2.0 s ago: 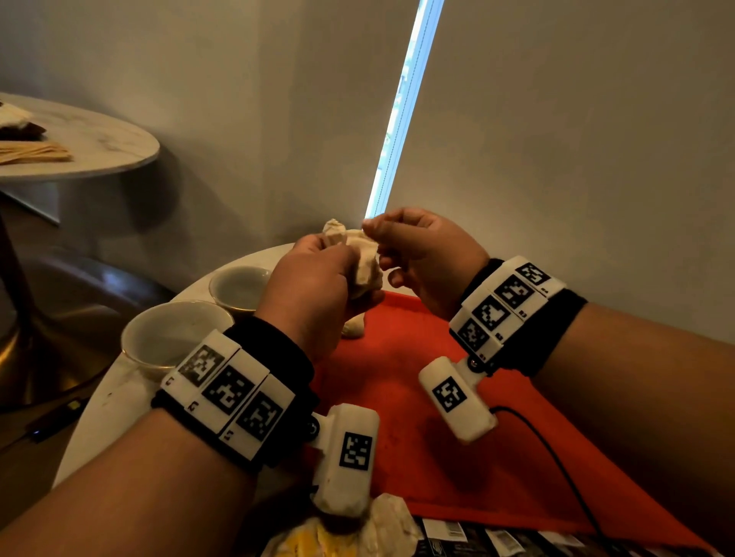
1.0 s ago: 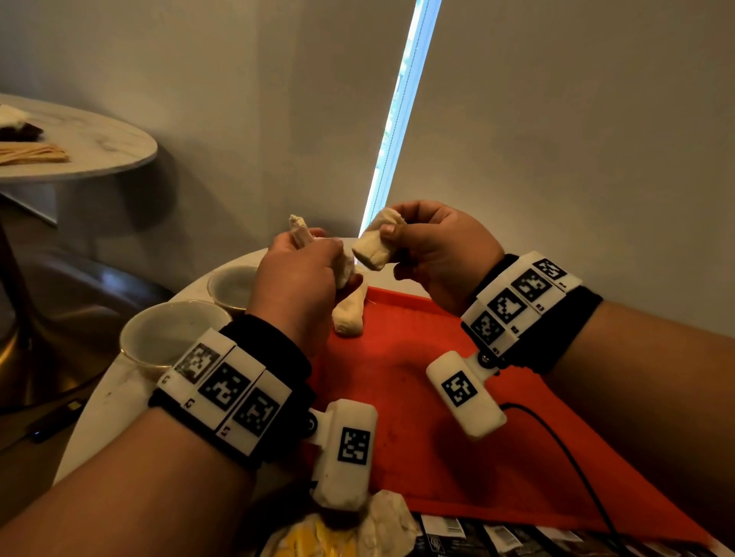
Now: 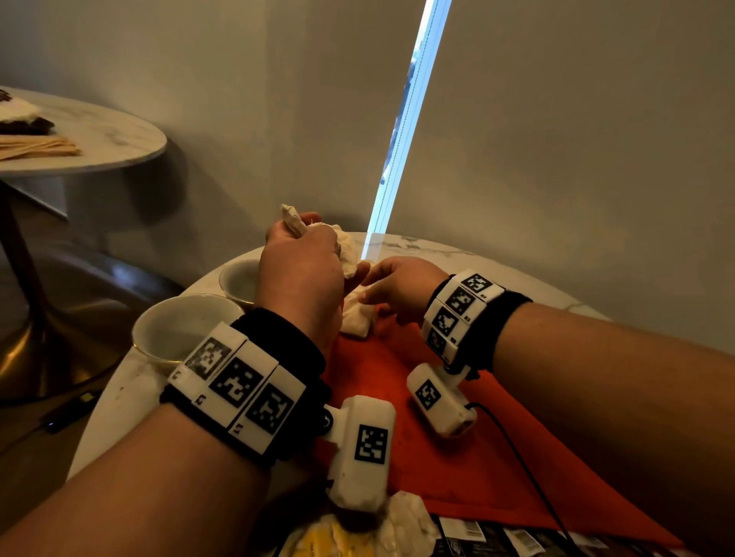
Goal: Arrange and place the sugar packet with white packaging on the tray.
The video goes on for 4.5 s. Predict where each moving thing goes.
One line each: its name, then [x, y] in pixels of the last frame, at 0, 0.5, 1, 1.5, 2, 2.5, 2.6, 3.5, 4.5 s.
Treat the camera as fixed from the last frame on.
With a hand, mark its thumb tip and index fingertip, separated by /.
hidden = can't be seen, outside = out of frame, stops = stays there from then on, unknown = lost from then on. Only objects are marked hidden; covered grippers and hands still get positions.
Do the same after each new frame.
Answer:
bunch of white packets: [335, 241] [339, 244] [351, 244] [357, 255] [338, 236] [344, 237] [343, 239] [328, 224] [346, 225]
white packet: hidden hidden hidden [381, 263] [393, 247] [389, 261] [387, 262] [348, 330] hidden
left hand: [325, 234]/[320, 211] [324, 228]/[316, 211] [344, 229]/[336, 217] [346, 232]/[342, 226] [370, 250]/[377, 247] [387, 236]/[388, 243] [385, 238]/[388, 246] [303, 203]/[323, 192] [342, 212]/[338, 203]
right hand: [360, 297]/[361, 287] [347, 315]/[344, 323] [376, 223]/[379, 242] [386, 259]/[394, 249] [397, 212]/[377, 244] [389, 244]/[390, 248] [382, 244]/[390, 247] [358, 322]/[355, 320] [348, 308]/[346, 318]

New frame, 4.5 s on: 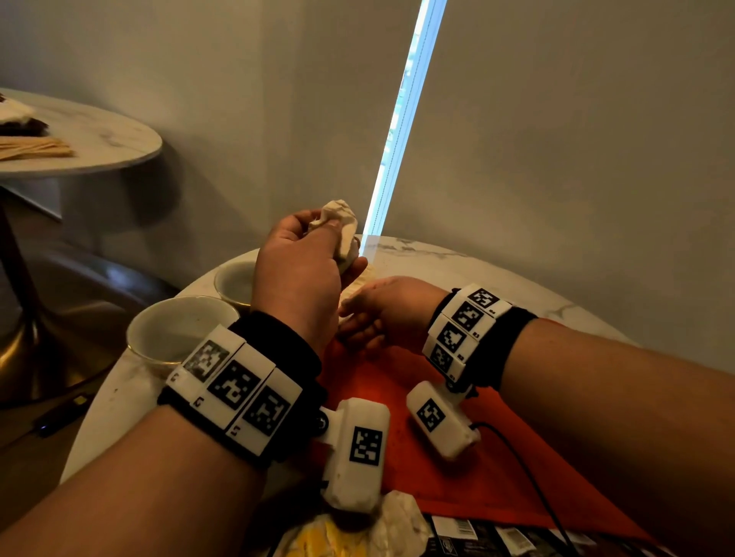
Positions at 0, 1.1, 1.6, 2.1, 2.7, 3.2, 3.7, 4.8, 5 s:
bunch of white packets: [340, 227] hidden [334, 240] [338, 241] [339, 242] [344, 243] [369, 250] [344, 348] [348, 328]
white packet: hidden [373, 243] [372, 290] [349, 322] hidden hidden [353, 326] hidden hidden
left hand: [336, 215]/[332, 206] [339, 237]/[355, 226] [319, 218]/[333, 200] [323, 219]/[336, 202] [325, 216]/[339, 201] [329, 216]/[343, 203] [356, 224]/[362, 219] [310, 202]/[318, 198] [308, 201]/[318, 200]
right hand: [343, 309]/[340, 320] [390, 224]/[392, 227] [383, 278]/[382, 277] [352, 302]/[357, 305] [339, 319]/[333, 324] [343, 315]/[334, 320] [386, 213]/[379, 230] [350, 335]/[347, 329] [354, 319]/[353, 311]

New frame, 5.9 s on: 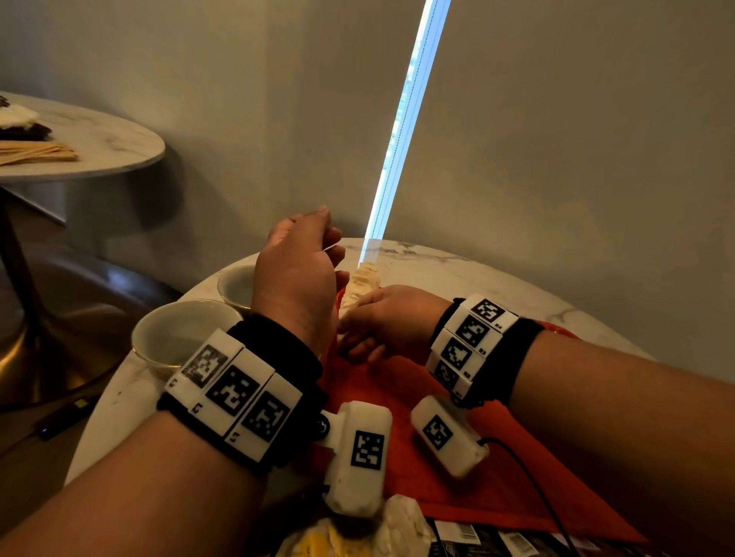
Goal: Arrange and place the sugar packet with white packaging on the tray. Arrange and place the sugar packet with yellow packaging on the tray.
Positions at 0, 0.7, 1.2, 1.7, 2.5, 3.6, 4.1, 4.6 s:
bunch of yellow and white packets: [358, 536] [358, 536] [358, 536] [358, 536] [358, 536] outside [388, 436] [503, 354]
left hand: [318, 212]/[329, 213] [352, 239]/[369, 271] [351, 242]/[367, 271] [327, 219]/[352, 240] [177, 138]/[222, 168] [149, 181]/[197, 211] [240, 182]/[281, 220] [542, 270]/[552, 320]
right hand: [342, 325]/[339, 334] [379, 233]/[371, 277] [373, 228]/[371, 273] [405, 237]/[397, 279] outside/[376, 509] outside/[281, 518] [383, 456]/[386, 415] [506, 343]/[494, 317]

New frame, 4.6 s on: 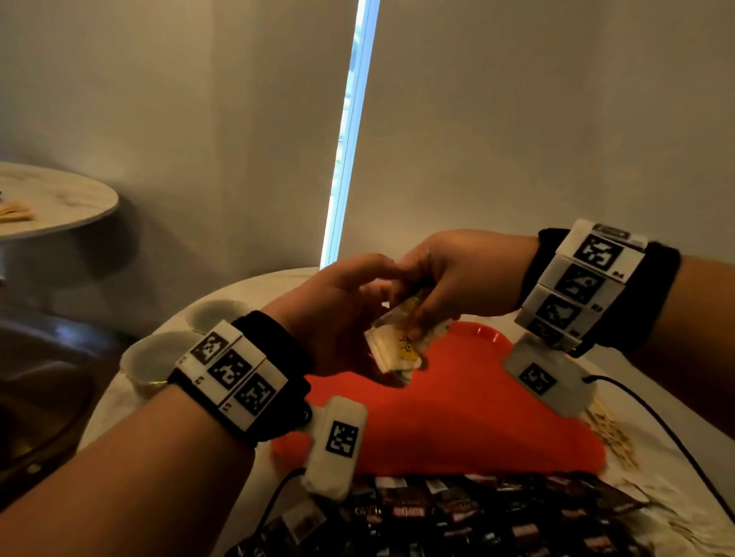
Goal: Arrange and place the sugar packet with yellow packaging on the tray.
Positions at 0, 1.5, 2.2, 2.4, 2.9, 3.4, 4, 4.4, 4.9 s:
bunch of yellow and white packets: [402, 340] [345, 293] [340, 295] [338, 296] [331, 289] [298, 258] [303, 259] [303, 261] [326, 277]
white packet: hidden [353, 260] [354, 262] [349, 258] [364, 252] [347, 305] [335, 312] [329, 319] hidden
white packet: hidden hidden hidden hidden [332, 256] [293, 226] [298, 227] [299, 228] [327, 245]
left hand: [411, 280]/[436, 314] [351, 292]/[357, 276] [346, 298]/[349, 282] [343, 295]/[347, 277] [339, 290]/[342, 274] [306, 256]/[305, 244] [309, 258]/[309, 246] [311, 261]/[311, 249] [329, 274]/[336, 266]
right hand: [401, 331]/[390, 315] [363, 256]/[360, 261] [368, 254]/[361, 258] [359, 254]/[354, 260] [379, 255]/[376, 252] [362, 307]/[355, 304] [337, 308]/[339, 317] [343, 320]/[339, 320] [351, 260]/[346, 261]

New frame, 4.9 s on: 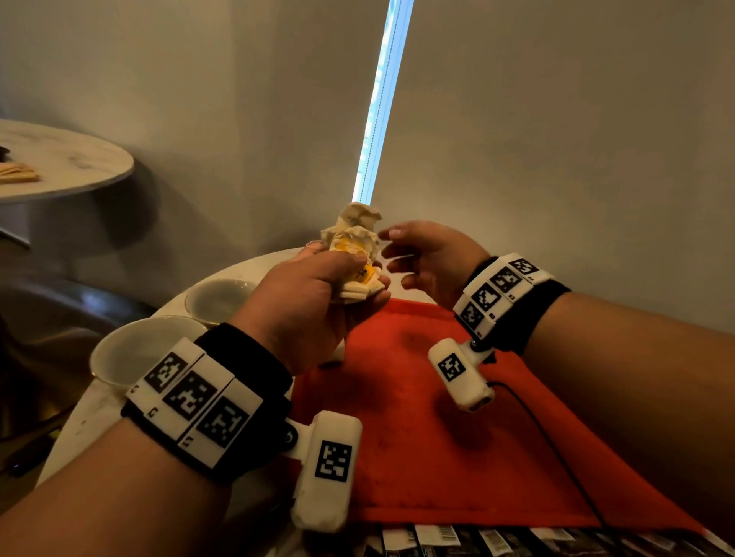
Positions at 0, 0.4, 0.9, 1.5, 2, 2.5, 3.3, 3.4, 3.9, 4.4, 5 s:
bunch of yellow and white packets: [356, 257] [365, 274] [348, 268] [333, 261] [338, 269] [323, 255] stops
white packet: [359, 216] [374, 226] [388, 234] [406, 231] [458, 200] [420, 244] [396, 356] [396, 356] [390, 361] [386, 339] [360, 251]
left hand: [362, 253]/[370, 244] [372, 269]/[382, 260] [357, 266]/[365, 261] [346, 259]/[352, 257] [351, 267]/[358, 266] [339, 255]/[347, 255] [336, 251]/[342, 250] [336, 251]/[343, 251] [335, 251]/[343, 251] stops
right hand: [387, 237]/[380, 239] [383, 227]/[382, 229] [405, 224]/[399, 228] [414, 235]/[405, 239] [471, 208]/[459, 209] [435, 243]/[432, 247] [410, 328]/[420, 335] [407, 320]/[419, 319] [383, 366]/[365, 354] [373, 339]/[380, 334] [372, 247]/[374, 246]

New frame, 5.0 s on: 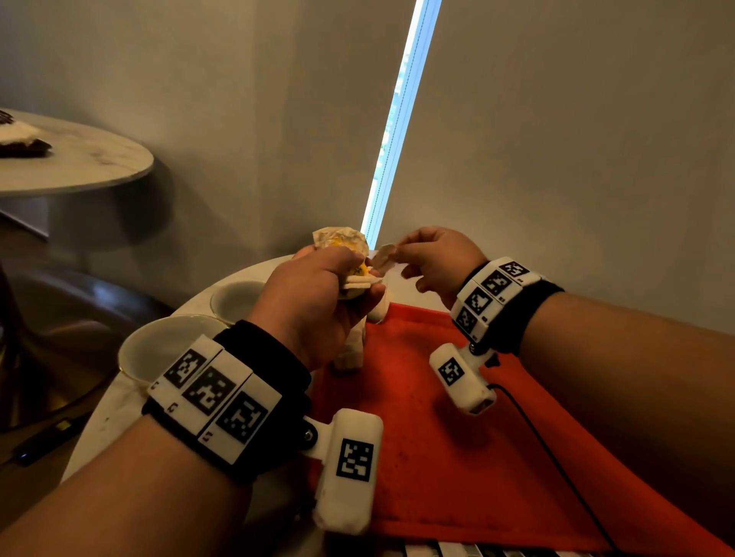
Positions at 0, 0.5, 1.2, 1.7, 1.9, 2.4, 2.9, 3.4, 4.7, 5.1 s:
bunch of yellow and white packets: [347, 257] [347, 255] [347, 257] [348, 258] [349, 261] [372, 272] [374, 271] [370, 271] [358, 274] [345, 266]
white packet: [384, 258] [385, 266] [375, 317] [377, 320] [384, 323] stops
left hand: [361, 254]/[364, 253] [359, 254]/[362, 252] [360, 255]/[366, 254] [360, 255]/[366, 254] [358, 256]/[370, 256] [375, 273]/[386, 273] [375, 275]/[387, 275] [372, 271]/[387, 273] [379, 272]/[379, 270] [367, 251]/[367, 263]
right hand: [394, 254]/[396, 253] [386, 268]/[395, 259] [376, 291]/[379, 294] [384, 313]/[380, 316] [376, 312]/[370, 306] [394, 248]/[383, 253] [402, 252]/[385, 251] [415, 262]/[410, 253] [399, 271]/[389, 249] [418, 244]/[414, 245]

